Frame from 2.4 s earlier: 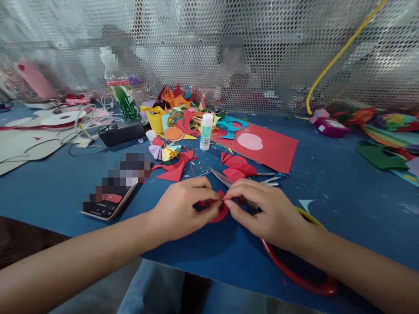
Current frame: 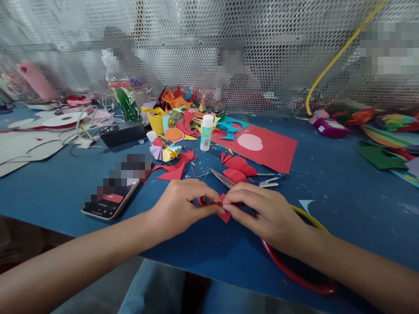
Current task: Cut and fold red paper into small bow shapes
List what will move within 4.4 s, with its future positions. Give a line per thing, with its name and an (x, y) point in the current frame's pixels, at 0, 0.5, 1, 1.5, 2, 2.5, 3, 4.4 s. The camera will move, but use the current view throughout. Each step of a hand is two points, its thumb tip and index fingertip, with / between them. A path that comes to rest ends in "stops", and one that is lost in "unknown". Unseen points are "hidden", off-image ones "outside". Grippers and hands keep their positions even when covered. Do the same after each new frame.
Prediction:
pleated red paper piece: (224, 209) (223, 201) (218, 228) (217, 229) (217, 231) (218, 232) (218, 228) (229, 194)
left hand: (222, 207)/(220, 206) (220, 188)/(219, 190) (218, 219)/(220, 205) (209, 221)/(211, 225) (209, 220)/(217, 223) (210, 223)/(214, 230) (210, 225)/(211, 233) (227, 192)/(233, 192)
right hand: (228, 205)/(225, 210) (233, 197)/(230, 200) (223, 208)/(219, 205) (225, 213)/(216, 217) (223, 215)/(219, 218) (226, 215)/(218, 220) (236, 207)/(230, 213) (233, 192)/(230, 197)

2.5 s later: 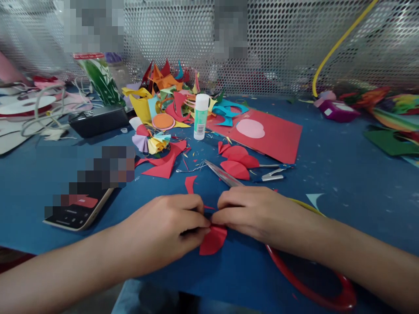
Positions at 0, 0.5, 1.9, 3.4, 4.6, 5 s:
pleated red paper piece: (213, 239) (214, 235) (228, 197) (225, 194) (232, 181) (232, 187)
left hand: (204, 230)/(209, 237) (205, 232)/(205, 240) (226, 195)/(233, 194) (224, 201)/(222, 205) (223, 189)/(228, 184) (226, 196)/(236, 194)
right hand: (223, 218)/(214, 223) (235, 208)/(228, 214) (233, 194)/(229, 199) (234, 201)/(232, 209) (235, 190)/(233, 191) (236, 194)/(233, 195)

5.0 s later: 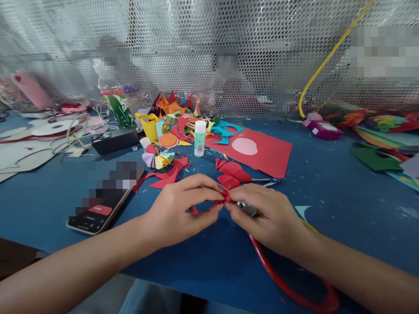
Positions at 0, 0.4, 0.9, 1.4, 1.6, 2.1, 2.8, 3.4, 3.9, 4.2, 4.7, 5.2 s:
pleated red paper piece: (225, 197) (226, 199) (224, 202) (221, 203) (223, 212) (223, 209) (225, 204) (226, 207) (222, 195) (222, 198) (218, 227) (219, 234)
left hand: (219, 204)/(227, 202) (221, 208)/(227, 206) (220, 208)/(226, 201) (222, 208)/(223, 208) (222, 212)/(219, 214) (225, 215)/(216, 210) (222, 206)/(218, 201) (222, 209)/(223, 207) (223, 200)/(216, 183) (223, 195)/(218, 185) (219, 212)/(216, 221) (215, 221)/(213, 224)
right hand: (228, 203)/(226, 204) (230, 203)/(226, 209) (230, 204)/(228, 211) (230, 207)/(225, 216) (230, 212)/(228, 225) (230, 210)/(225, 220) (234, 203)/(223, 206) (232, 202)/(223, 209) (232, 200)/(225, 190) (230, 201)/(222, 198) (225, 209)/(221, 211) (227, 215)/(230, 225)

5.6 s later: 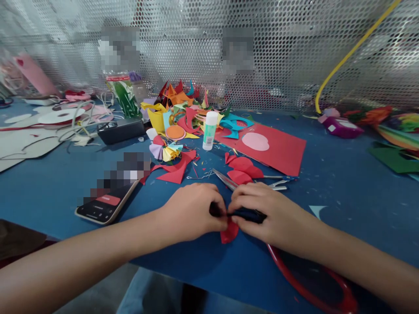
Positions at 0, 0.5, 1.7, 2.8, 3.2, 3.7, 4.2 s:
pleated red paper piece: (229, 230) (229, 231) (227, 199) (237, 197) (242, 209) (242, 192) (243, 202)
left hand: (225, 221)/(225, 219) (223, 224)/(224, 229) (227, 180)/(233, 177) (237, 200)/(242, 203) (249, 207)/(252, 214) (241, 189)/(243, 191) (241, 196)/(249, 198)
right hand: (236, 215)/(230, 217) (240, 221)/(239, 226) (242, 195)/(236, 195) (245, 198)/(235, 198) (254, 208)/(252, 216) (250, 186)/(249, 189) (245, 196)/(248, 201)

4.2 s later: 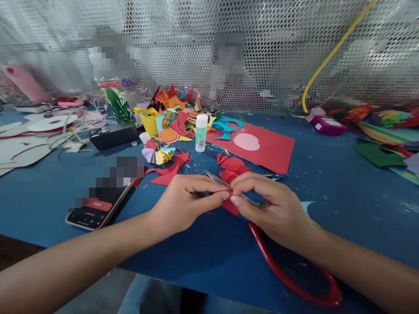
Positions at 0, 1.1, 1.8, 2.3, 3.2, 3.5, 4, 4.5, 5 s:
pleated red paper piece: (230, 201) (226, 196) (226, 193) (224, 193) (227, 177) (218, 167) (224, 173) stops
rounded red paper cutout: (229, 177) (229, 177) (229, 177) (229, 177) (229, 177) (229, 177) (229, 181) (235, 179) (225, 195)
left hand: (229, 195)/(236, 197) (232, 205)/(227, 201) (219, 193)/(225, 192) (229, 201)/(230, 186) (218, 182)/(211, 180) (213, 176)/(205, 162) (204, 165)/(208, 159) (198, 158)/(201, 152) (223, 194)/(229, 182)
right hand: (233, 195)/(236, 201) (231, 198)/(229, 202) (231, 188)/(230, 192) (229, 194)/(228, 201) (244, 174)/(239, 170) (235, 173)/(235, 166) (233, 178)/(230, 174) (242, 174)/(244, 176) (235, 186)/(238, 191)

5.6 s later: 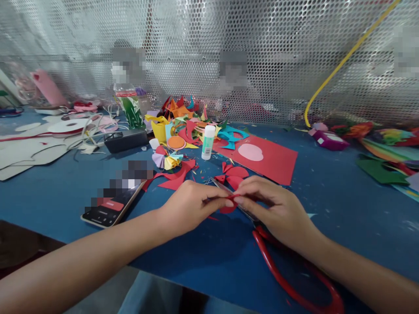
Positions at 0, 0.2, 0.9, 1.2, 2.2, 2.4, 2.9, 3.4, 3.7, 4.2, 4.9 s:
rounded red paper cutout: (228, 204) (231, 193) (218, 217) (221, 223) (223, 222) (224, 222) (221, 223) (226, 223) (229, 218) (226, 207) (226, 213)
left hand: (230, 203)/(234, 206) (227, 198)/(232, 192) (220, 206)/(226, 212) (219, 213)/(224, 216) (218, 217)/(215, 224) (216, 220)/(214, 226) (217, 217)/(219, 218) (222, 212)/(222, 214) (231, 208)/(227, 213) (229, 201)/(231, 202) (230, 207)/(231, 212)
right hand: (238, 197)/(236, 198) (240, 192)/(240, 192) (232, 207)/(224, 208) (229, 214)/(223, 216) (234, 219)/(233, 222) (238, 221)/(240, 228) (232, 215)/(229, 215) (232, 209)/(232, 213) (235, 203)/(235, 209) (237, 200)/(232, 201) (240, 203)/(238, 209)

